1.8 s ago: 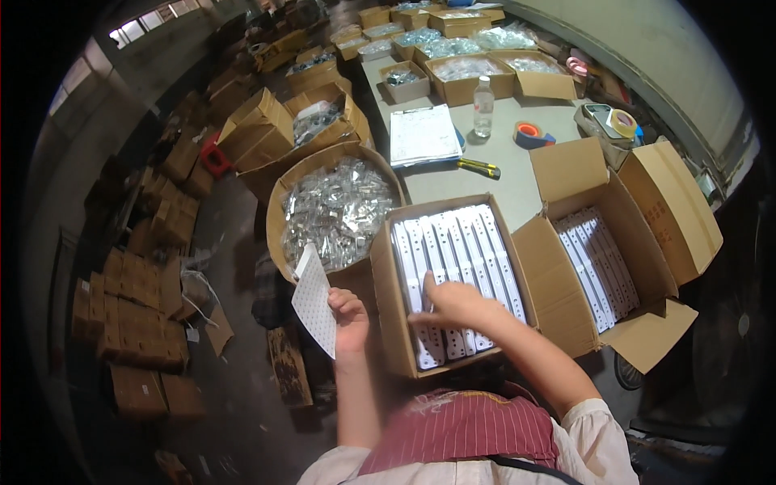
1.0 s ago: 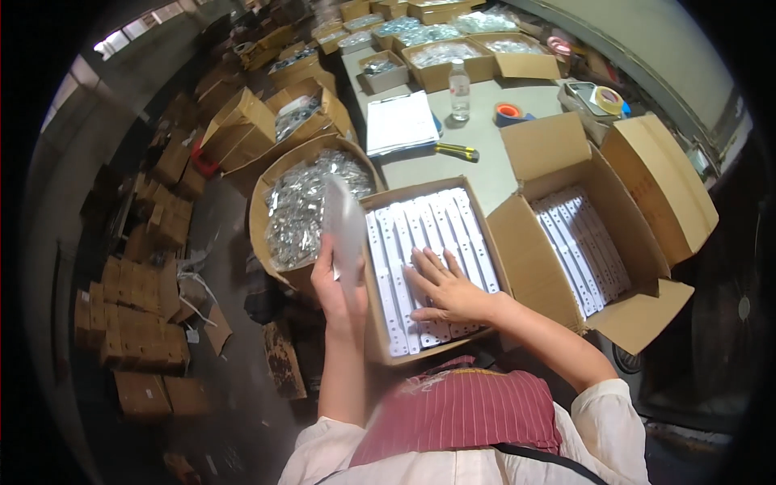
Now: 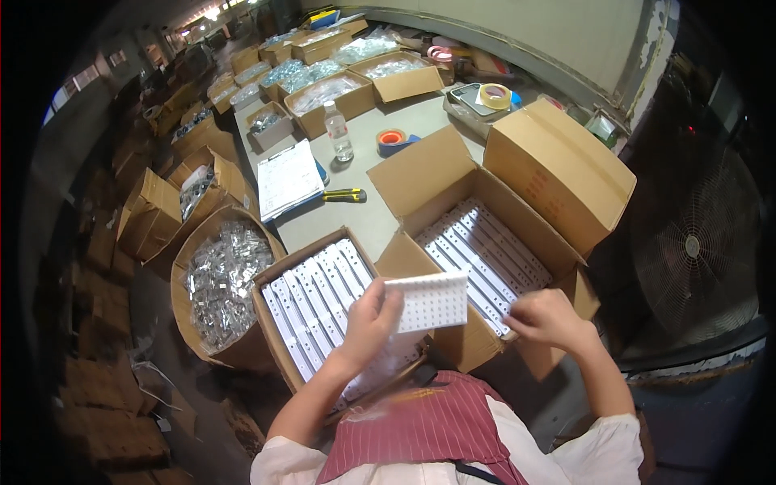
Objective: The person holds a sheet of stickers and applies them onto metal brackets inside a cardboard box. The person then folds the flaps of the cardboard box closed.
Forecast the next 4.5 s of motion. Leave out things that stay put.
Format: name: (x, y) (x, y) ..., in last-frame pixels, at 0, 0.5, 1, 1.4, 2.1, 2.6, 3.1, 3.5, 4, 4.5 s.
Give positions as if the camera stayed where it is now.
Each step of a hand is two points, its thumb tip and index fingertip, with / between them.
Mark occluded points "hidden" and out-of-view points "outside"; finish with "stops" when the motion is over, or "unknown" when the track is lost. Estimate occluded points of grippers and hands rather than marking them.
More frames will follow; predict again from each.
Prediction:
white sticker sheet: (427, 302) (424, 317) (403, 308) (375, 302) (374, 299) (382, 305) (403, 312) (405, 303) (401, 318) (393, 298)
left hand: (399, 292)/(403, 288) (401, 304)/(396, 308) (366, 289)/(371, 292) (343, 286)/(353, 279) (343, 285)/(350, 278) (346, 286)/(354, 282) (366, 293)/(367, 296) (373, 296)/(365, 303) (377, 303)/(374, 305) (357, 287)/(352, 296)
right hand: (514, 324)/(518, 315) (455, 294)/(447, 282) (467, 251)/(464, 243) (463, 284)/(462, 279) (462, 306)/(460, 301) (471, 293)/(464, 287) (475, 283)/(476, 275) (437, 264)/(435, 253) (414, 286)/(404, 274) (478, 271)/(477, 266)

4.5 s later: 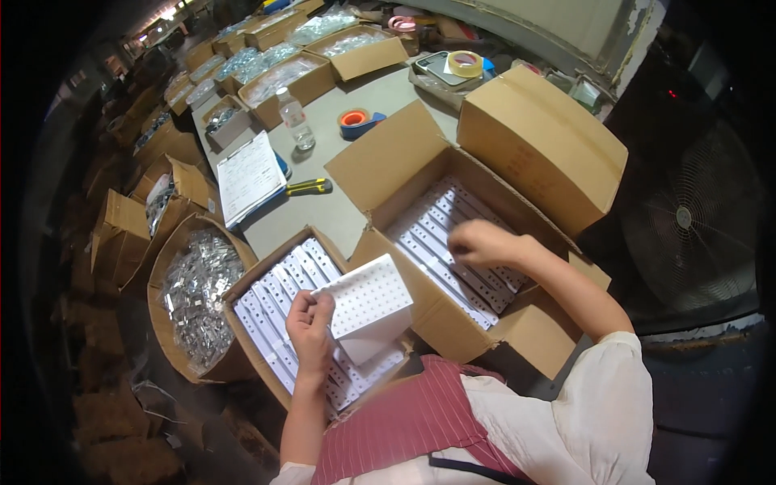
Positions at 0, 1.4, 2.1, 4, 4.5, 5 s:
white sticker sheet: (367, 303) (382, 322) (384, 311) (398, 336) (401, 322) (401, 325)
left hand: (328, 297)/(323, 306) (357, 307)/(352, 315) (345, 302)/(341, 312) (365, 309)/(370, 301) (358, 304)/(363, 299) (360, 306)/(365, 299)
right hand: (459, 259)/(458, 253) (386, 287)/(377, 275) (443, 234)/(440, 226) (383, 305)/(376, 294) (483, 232)/(484, 226) (509, 238)/(499, 232)

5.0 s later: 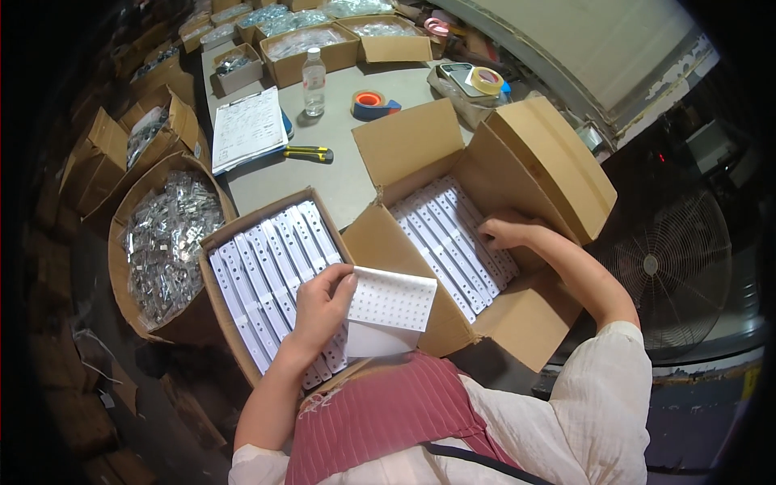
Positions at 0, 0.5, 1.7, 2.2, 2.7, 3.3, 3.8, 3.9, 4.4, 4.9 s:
white sticker sheet: (389, 307) (391, 303) (390, 303) (389, 301) (372, 299) (356, 301) (350, 297) (345, 299) (318, 292) (329, 280)
left hand: (351, 279)/(355, 275) (352, 278)/(354, 273) (346, 277)/(351, 272) (344, 274)/(349, 271) (319, 270)/(327, 267) (309, 260)/(316, 259) (301, 259)/(307, 256) (297, 259)/(306, 255) (274, 256)/(283, 250) (281, 248)/(291, 245)
right hand: (492, 248)/(483, 240) (494, 230)/(483, 229) (480, 218)/(477, 210) (471, 288)/(455, 267) (487, 262)/(501, 252) (484, 264)/(497, 242) (480, 271)/(493, 246) (482, 267)/(495, 242) (479, 267)/(494, 246) (465, 283)/(480, 274)

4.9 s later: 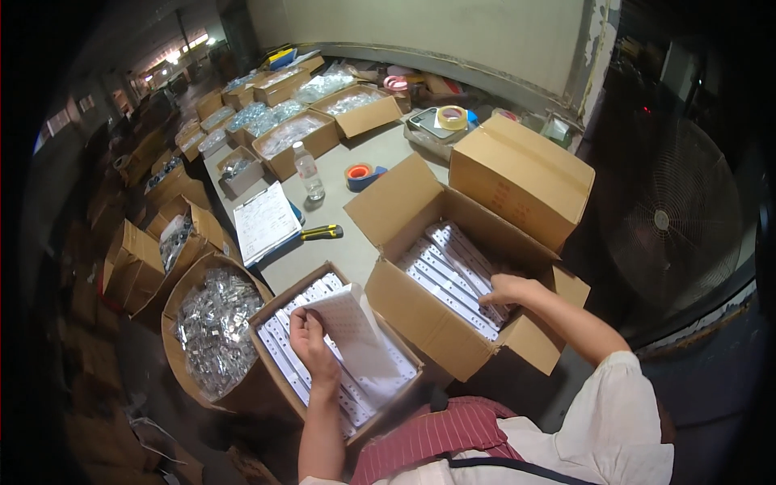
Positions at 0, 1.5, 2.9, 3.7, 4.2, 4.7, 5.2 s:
white sticker sheet: (354, 330) (254, 335) (256, 331) (248, 343) (251, 336) (252, 334) (242, 341)
bunch of white metal brackets: (467, 267) (338, 340) (349, 342) hidden hidden hidden hidden
bunch of white metal brackets: hidden (445, 290) (466, 271) (339, 341) (332, 342) (346, 342) (346, 342)
bunch of white metal brackets: hidden hidden (458, 303) hidden hidden hidden (442, 298)
left hand: (310, 313)/(318, 309) (251, 332)/(258, 317) (251, 327)/(261, 313) (243, 335)/(249, 325) (245, 337)/(251, 325) (250, 330)/(257, 318) (244, 333)/(251, 318)
right hand: (481, 307)/(495, 294) (335, 360)/(329, 318) (491, 297)/(495, 269) (368, 379)/(370, 333) (323, 403)/(335, 347) (349, 314)/(346, 297) (451, 322)/(467, 301)

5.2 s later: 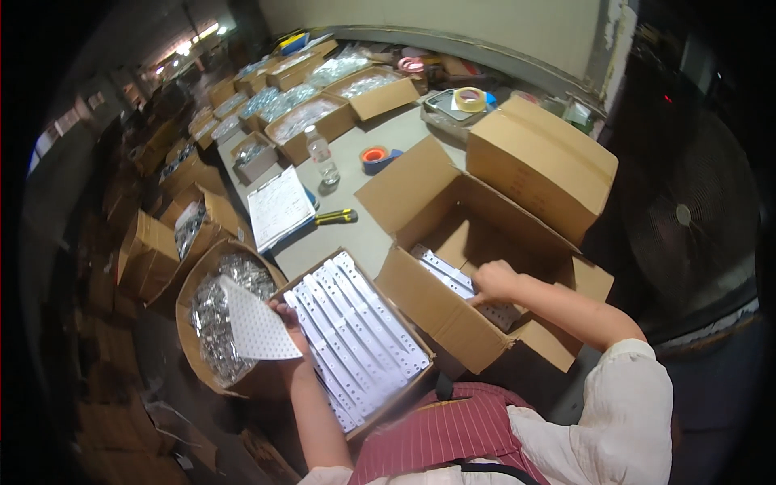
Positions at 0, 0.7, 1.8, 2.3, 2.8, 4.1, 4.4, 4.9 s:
white sticker sheet: (257, 325) (266, 315) (239, 416) (254, 407) (269, 416) (343, 347) (288, 322) (251, 311)
bunch of white metal brackets: (461, 283) (471, 258) (338, 344) (343, 342) (344, 345) hidden hidden hidden
left hand: (259, 317)/(266, 302) (264, 311)/(270, 301) (231, 408)/(230, 395) (243, 404)/(242, 387) (245, 408)/(249, 397) (280, 366)/(284, 362) (250, 345)/(235, 342) (237, 347)/(220, 344)
right hand: (469, 308)/(487, 288) (513, 293)/(510, 259) (298, 370)/(294, 325) (288, 354)/(288, 306) (320, 365)/(311, 314) (354, 320)/(353, 316) (297, 300)/(297, 294) (256, 296)/(255, 291)

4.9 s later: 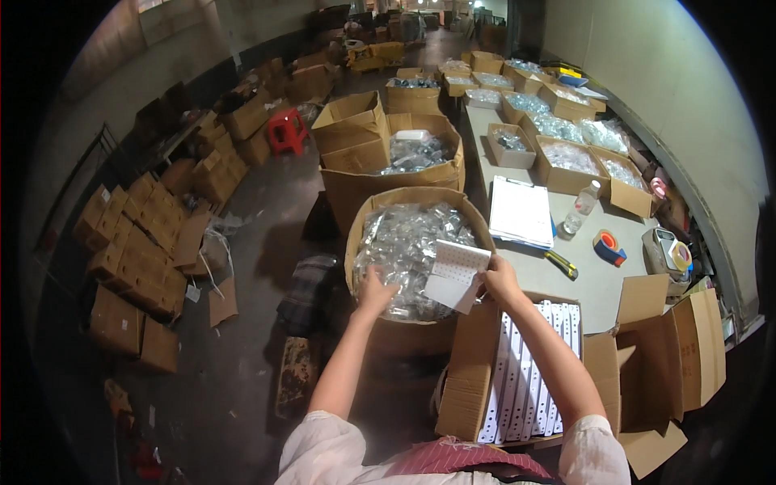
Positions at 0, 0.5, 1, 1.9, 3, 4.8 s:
white sticker sheet: (456, 275) (427, 270) (413, 269) (407, 274) stops
cardboard box with folded-down flaps: (519, 367) (519, 367) (519, 367) (524, 374) (542, 375) (525, 359)
cardboard box with open flaps: (643, 373) (643, 373) (643, 373) (643, 373) (643, 373) (675, 456)
left hand: (398, 286)/(380, 267) (376, 268)/(364, 244) (404, 274)/(394, 251) (454, 369)/(441, 353) (463, 410)/(467, 397) (573, 426)/(574, 417)
right hand: (479, 271)/(478, 266) (451, 269)/(455, 261) (429, 282)/(426, 280) (587, 365)/(564, 370) (577, 371)/(569, 365) outside/(670, 479)

